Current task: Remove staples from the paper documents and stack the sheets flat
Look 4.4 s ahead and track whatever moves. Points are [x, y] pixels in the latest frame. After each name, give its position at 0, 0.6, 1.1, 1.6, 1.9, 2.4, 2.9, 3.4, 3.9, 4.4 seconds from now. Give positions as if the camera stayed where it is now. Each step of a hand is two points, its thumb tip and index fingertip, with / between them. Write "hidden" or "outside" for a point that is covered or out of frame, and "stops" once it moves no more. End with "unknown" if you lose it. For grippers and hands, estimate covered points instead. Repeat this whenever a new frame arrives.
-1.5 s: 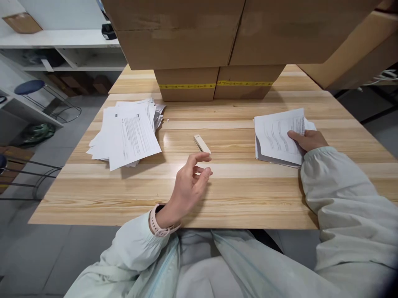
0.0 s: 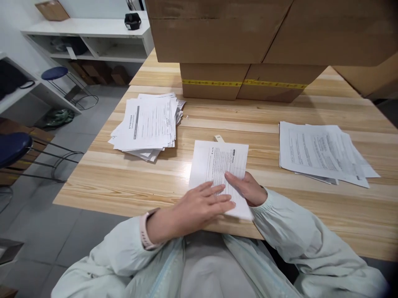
printed sheet with small black logo: [219, 175] [219, 186] [220, 185] [230, 213] [248, 152] [241, 156] [242, 152] [234, 166] [240, 170] [226, 182]
printed sheet with dark stripe: [148, 123] [148, 123] [146, 120] [200, 162] [218, 184] [217, 184] [215, 186] [199, 170] [136, 179] [162, 177]
left hand: [220, 211]/[233, 202] [166, 147]/[160, 131] [146, 126]/[147, 133] [204, 210]/[220, 192] [222, 222]/[232, 213] [226, 217]/[231, 209] [199, 165]/[191, 162] [182, 158]/[178, 157] [174, 158]/[177, 164] unknown
right hand: [228, 173]/[218, 169] [226, 175]/[218, 173] [226, 175]/[218, 174] [227, 176]/[218, 176] [231, 174]/[219, 172] [232, 175]/[217, 171] [231, 178]/[219, 176] [241, 167]/[238, 173] [247, 161]/[246, 166] [235, 168]/[233, 170]

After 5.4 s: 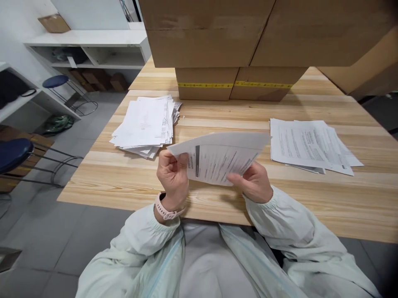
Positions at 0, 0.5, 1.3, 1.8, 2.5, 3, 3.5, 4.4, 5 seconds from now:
printed sheet with dark stripe: [218, 157] [222, 161] [238, 182] [246, 188] [247, 185] [244, 193] [244, 192] [274, 163] [293, 144]
left hand: [187, 152]/[179, 155] [194, 158]/[189, 156] [216, 167]/[212, 164] [223, 176]/[214, 156] [225, 177]/[222, 169] [225, 176]/[223, 171] [224, 176]/[224, 172] [239, 171]/[239, 170] [163, 149]/[159, 135]
right hand: [233, 175]/[224, 162] [224, 170]/[224, 164] [253, 175]/[243, 174] [261, 179]/[255, 172] [251, 126]/[246, 126] [201, 130]/[200, 136] [203, 131]/[201, 135] unknown

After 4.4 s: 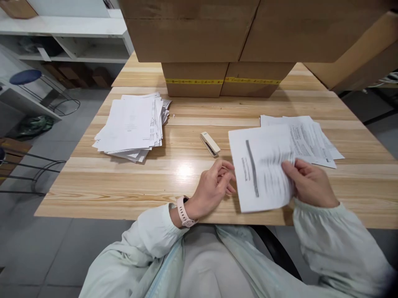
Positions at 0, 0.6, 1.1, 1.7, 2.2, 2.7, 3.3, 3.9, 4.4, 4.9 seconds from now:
printed sheet with dark stripe: [265, 161] [282, 141] stops
mostly blank document with table page: [131, 123] [131, 123] [131, 123] [130, 122] [129, 124] [179, 161] [205, 172] [199, 169] [200, 165] [207, 174]
left hand: [232, 173]/[232, 171] [152, 153]/[148, 137] [144, 146]/[140, 137] [134, 141]/[141, 138] [146, 144]/[147, 139] [194, 195]/[202, 194] [191, 156]/[191, 153] [184, 155]/[184, 150] [187, 157]/[175, 137] [189, 159]/[188, 155]

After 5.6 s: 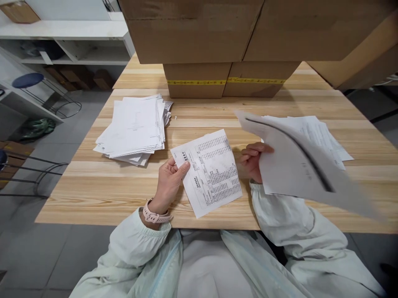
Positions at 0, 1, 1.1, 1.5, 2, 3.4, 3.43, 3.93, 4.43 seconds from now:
mostly blank document with table page: [208, 172] [206, 174] [207, 174] [220, 162] [212, 184] [217, 163] [217, 162] [244, 199] [243, 182]
left hand: [193, 162]/[189, 155] [174, 156]/[186, 155] [179, 156]/[187, 154] [194, 163]/[194, 156] [205, 164]/[201, 161] [196, 165]/[195, 160] [195, 164]/[194, 158] [225, 186]/[221, 169] [220, 174]/[213, 164]
right hand: [263, 142]/[244, 153] [224, 168]/[222, 167] [224, 168]/[224, 156] [229, 169]/[234, 163] [224, 174]/[227, 173] [225, 174]/[221, 169] [228, 174]/[222, 169] [250, 178]/[248, 182] [248, 164]/[247, 154]

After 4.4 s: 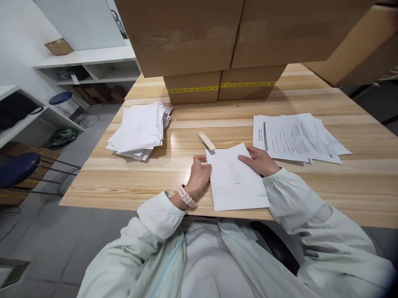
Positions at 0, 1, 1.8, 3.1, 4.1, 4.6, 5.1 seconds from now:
mostly blank document with table page: [236, 177] [235, 192] [232, 192] [275, 138] stops
left hand: [211, 167]/[206, 158] [214, 168]/[209, 161] [211, 170]/[207, 164] [150, 146]/[146, 136] [148, 142]/[145, 137] [150, 143]/[146, 136] [129, 135]/[124, 123]

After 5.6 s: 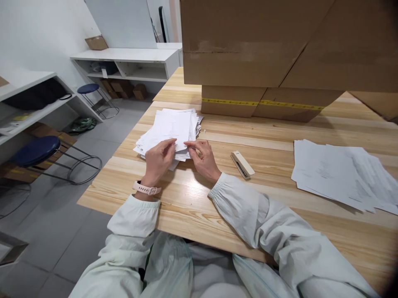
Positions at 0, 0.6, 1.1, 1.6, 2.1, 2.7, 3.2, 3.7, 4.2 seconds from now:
white document with faint print: [170, 131] [171, 132] [170, 131] [192, 149] [265, 177] [260, 180] [256, 183] [278, 186] [267, 184]
left hand: [174, 148]/[177, 141] [168, 143]/[164, 136] [177, 149]/[177, 144] [199, 184]/[205, 184] [230, 189]/[224, 167] [223, 169]/[229, 175] [242, 183]/[227, 164] [241, 189]/[238, 182] [238, 183]/[234, 177]
right hand: [190, 149]/[184, 145] [192, 145]/[186, 141] [189, 148]/[182, 135] [208, 129]/[191, 142] [282, 191]/[271, 179] [279, 185]/[269, 177] [277, 182]/[267, 175] [288, 182]/[280, 177] [276, 187]/[272, 180]

